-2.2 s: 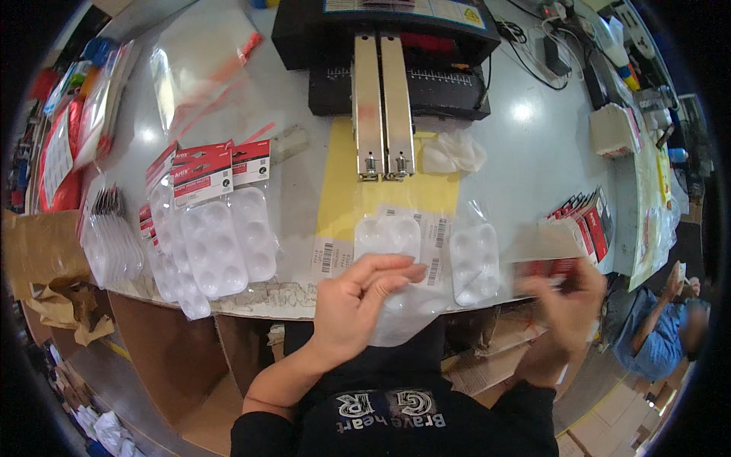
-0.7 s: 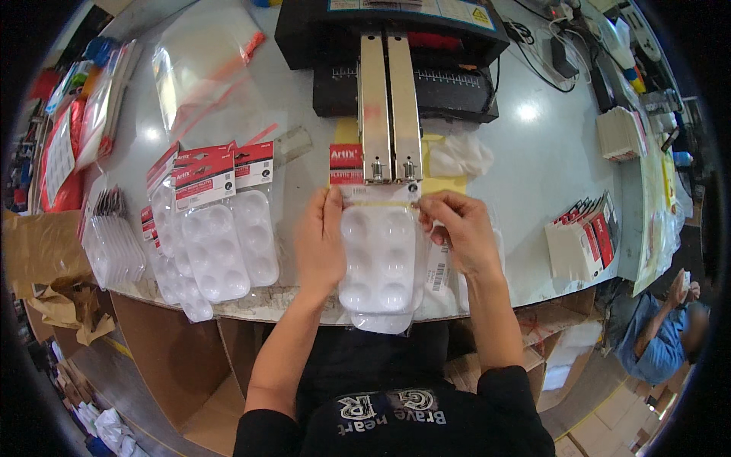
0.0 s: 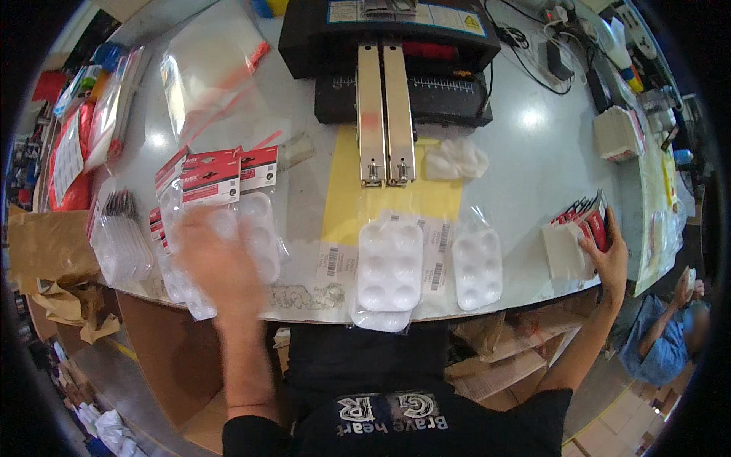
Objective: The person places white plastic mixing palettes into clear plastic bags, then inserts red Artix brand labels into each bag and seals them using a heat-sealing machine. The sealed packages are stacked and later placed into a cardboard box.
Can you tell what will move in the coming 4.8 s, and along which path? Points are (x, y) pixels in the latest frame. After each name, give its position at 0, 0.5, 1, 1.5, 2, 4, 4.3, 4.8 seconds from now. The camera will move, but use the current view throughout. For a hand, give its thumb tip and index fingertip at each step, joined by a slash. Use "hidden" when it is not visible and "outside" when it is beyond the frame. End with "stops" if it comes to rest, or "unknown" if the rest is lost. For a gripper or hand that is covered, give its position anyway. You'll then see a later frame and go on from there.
bagged white palette: (212, 246) (215, 264) stops
bagged white palette: (389, 265) (390, 276) (405, 317) (385, 303) (377, 304) (208, 229) stops
red Artix label card: (596, 228) (594, 238) (436, 260) (398, 240) (379, 235) (167, 205) stops
red Artix label card: hidden hidden hidden hidden hidden (595, 228) (597, 228) (448, 271)
left hand: (257, 219)/(232, 208) (360, 234)/(359, 235) (394, 283)/(393, 279) (347, 256)/(358, 266) (334, 248)/(346, 252) (401, 285)/(410, 275) (409, 287)/(420, 281) (401, 301)/(408, 292)
right hand: (583, 242)/(608, 210) (575, 248)/(603, 217) (416, 282)/(437, 255) (434, 267)/(437, 271) (422, 260)/(424, 266) (577, 247)/(606, 203) (579, 246)/(604, 207) (432, 294)/(468, 267)

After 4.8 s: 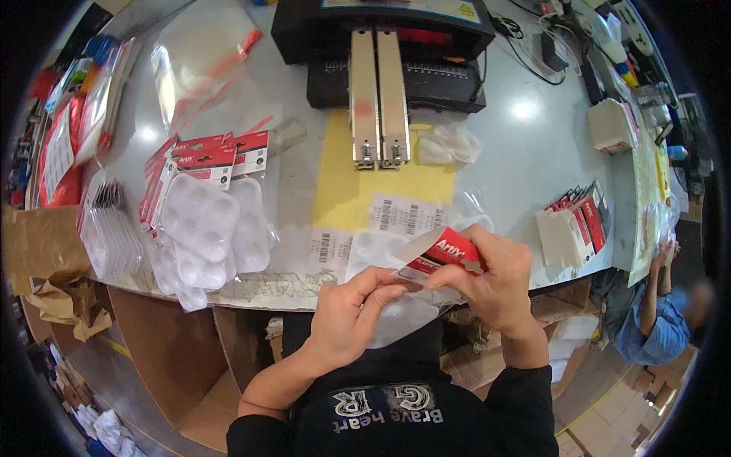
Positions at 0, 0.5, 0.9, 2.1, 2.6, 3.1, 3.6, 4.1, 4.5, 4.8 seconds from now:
bagged white palette: (400, 319) (395, 311) (392, 309) (369, 238) (362, 254) (196, 230) hidden hidden hidden hidden
bagged white palette: (375, 251) (375, 251) (375, 251) (375, 251) (379, 262) (383, 273) (381, 297) (398, 320) (379, 308) (369, 294)
red Artix label card: (443, 255) (427, 258) (416, 249) (364, 159) (366, 169) hidden hidden hidden hidden hidden
red Artix label card: hidden hidden hidden hidden hidden (590, 215) (592, 216) (438, 264) (403, 242) (380, 225)
left hand: (396, 286)/(402, 278) (382, 279)/(385, 275) (362, 266)/(366, 269) (327, 177)/(334, 196) (316, 194)/(320, 205) (348, 233)/(328, 220) (364, 245)/(365, 245) (391, 282)/(392, 280) (355, 262)/(362, 265) (331, 249)/(343, 255)
right hand: (427, 279)/(464, 251) (410, 262)/(437, 253) (423, 242)/(443, 225) (411, 180)/(407, 192) (459, 187)/(461, 174) (571, 232)/(600, 194) (575, 227)/(599, 196) (422, 279)/(436, 253) (424, 268)/(438, 246) (427, 263)/(426, 270)

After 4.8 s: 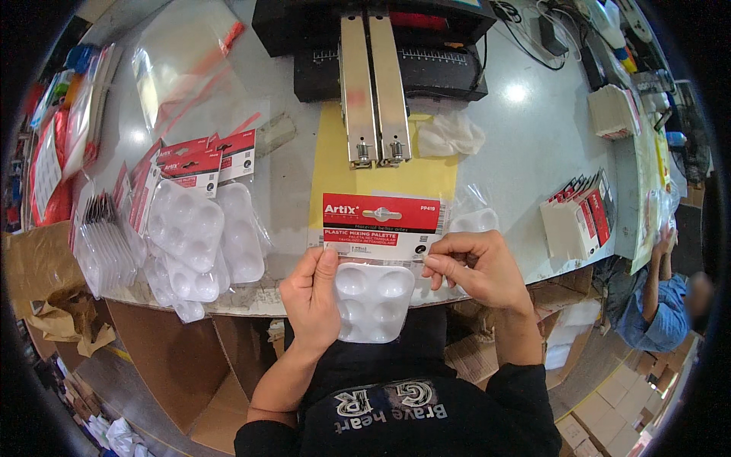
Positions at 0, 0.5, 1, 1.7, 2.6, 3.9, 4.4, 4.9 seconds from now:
bagged white palette: (372, 302) (366, 232) (214, 272) (190, 246) hidden hidden hidden hidden
bagged white palette: (474, 225) (474, 225) (474, 225) (461, 262) (382, 308) (367, 256) (369, 247) (374, 232)
red Artix label card: (380, 226) (359, 152) (200, 202) hidden hidden hidden hidden hidden
red Artix label card: hidden hidden (595, 210) (597, 216) (402, 238) (364, 183) (362, 167) (359, 152)
left hand: (330, 255)/(343, 259) (320, 173)/(331, 187) (174, 222)/(183, 227) (434, 242)/(423, 243) (351, 260)/(360, 263) (323, 197)/(332, 221) (324, 188)/(332, 209) (349, 192)/(325, 182)
right hand: (432, 264)/(431, 271) (412, 177)/(407, 188) (575, 209)/(599, 177) (574, 230)/(604, 201) (432, 262)/(446, 247) (417, 202)/(413, 209) (414, 197)/(409, 200) (410, 181)/(403, 187)

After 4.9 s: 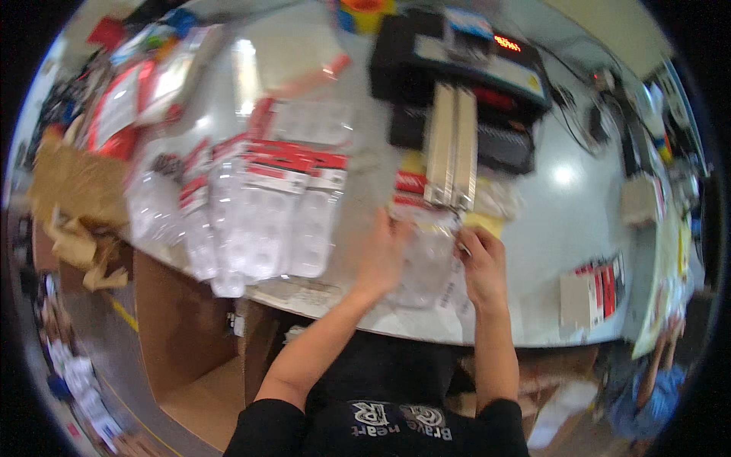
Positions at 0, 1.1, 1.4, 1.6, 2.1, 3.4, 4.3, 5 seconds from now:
stack of packaged palettes: hidden (360, 265) (401, 290) (392, 297) (400, 312) (377, 246) (405, 229) (397, 234)
left hand: (408, 229)/(388, 216) (340, 254)/(311, 219) (331, 282)/(299, 251) (307, 282)/(269, 256) (323, 264)/(286, 245) (358, 315)/(353, 227) (291, 199)/(241, 178) (343, 114)/(314, 120)
right hand: (460, 231)/(453, 236) (350, 275)/(364, 232) (392, 301)/(407, 267) (383, 309)/(396, 275) (390, 324)/(407, 288) (381, 316)/(378, 245) (385, 292)/(394, 246) (404, 270)/(383, 253)

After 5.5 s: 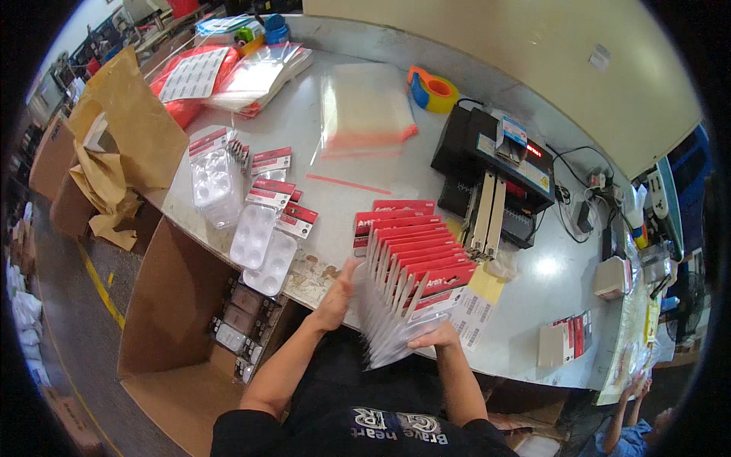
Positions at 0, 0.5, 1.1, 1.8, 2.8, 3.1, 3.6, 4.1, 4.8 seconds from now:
stack of packaged palettes: (405, 286) (389, 273) (333, 296) (344, 337) (361, 333) (358, 329) (357, 321) (311, 308) (283, 316)
large clear bag with red strip: (340, 206) (340, 206) (340, 206) (340, 206) (340, 206) (340, 206) (340, 206) (342, 211) (353, 249)
left hand: (353, 279)/(364, 255) (368, 338)/(361, 251) (329, 347)/(348, 296) (317, 362)/(350, 318) (317, 343)/(359, 317) (315, 353)/(356, 310) (315, 361)/(352, 315) (295, 343)/(319, 303) (263, 352)/(278, 310)
right hand: (402, 347)/(404, 296) (386, 339)/(379, 294) (370, 356)/(398, 296) (385, 356)/(402, 336) (384, 364)/(390, 348) (380, 366)/(371, 358) (368, 375)/(359, 353) (363, 205)/(359, 185) (372, 203)/(373, 204)

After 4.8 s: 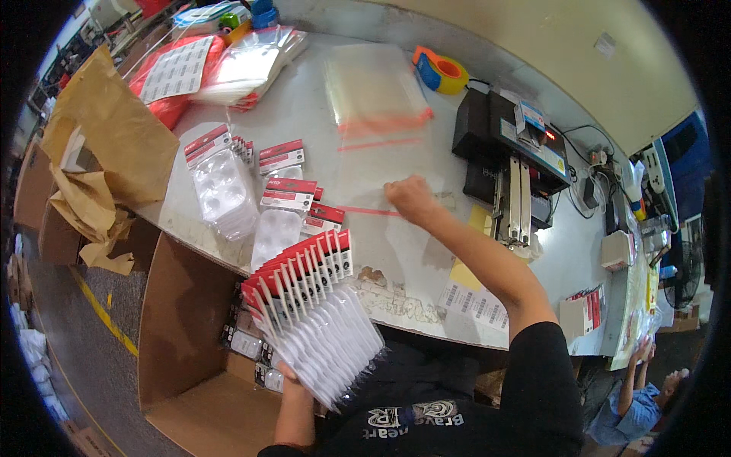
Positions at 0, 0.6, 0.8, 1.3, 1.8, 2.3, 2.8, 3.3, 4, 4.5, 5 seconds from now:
stack of packaged palettes: (318, 326) (403, 352) (413, 357) (414, 351) (400, 350) (403, 350) (385, 356) (401, 357) (405, 367) (482, 299) (499, 276)
large clear bag with red strip: (377, 242) (410, 260) (418, 263) (421, 252) (413, 237) (384, 268) (432, 287) (420, 287) (450, 306) (555, 283) (575, 252)
left hand: (306, 369)/(309, 319) (387, 398)/(372, 324) (397, 411)/(363, 330) (405, 398)/(371, 321) (411, 391)/(399, 341) (403, 388)/(389, 343) (384, 379)/(364, 342) (397, 371)/(352, 333) (397, 412)/(361, 360) (470, 363)/(408, 294) (476, 337)/(424, 268)
right hand: (394, 194)/(396, 194) (414, 282)/(416, 276) (427, 300)/(426, 292) (437, 301)/(438, 299) (410, 316)/(413, 312) (410, 360)/(402, 345) (432, 354)/(433, 347) (429, 358)/(432, 352) (411, 380)/(402, 360) (486, 334)/(463, 292) (514, 314)/(494, 271)

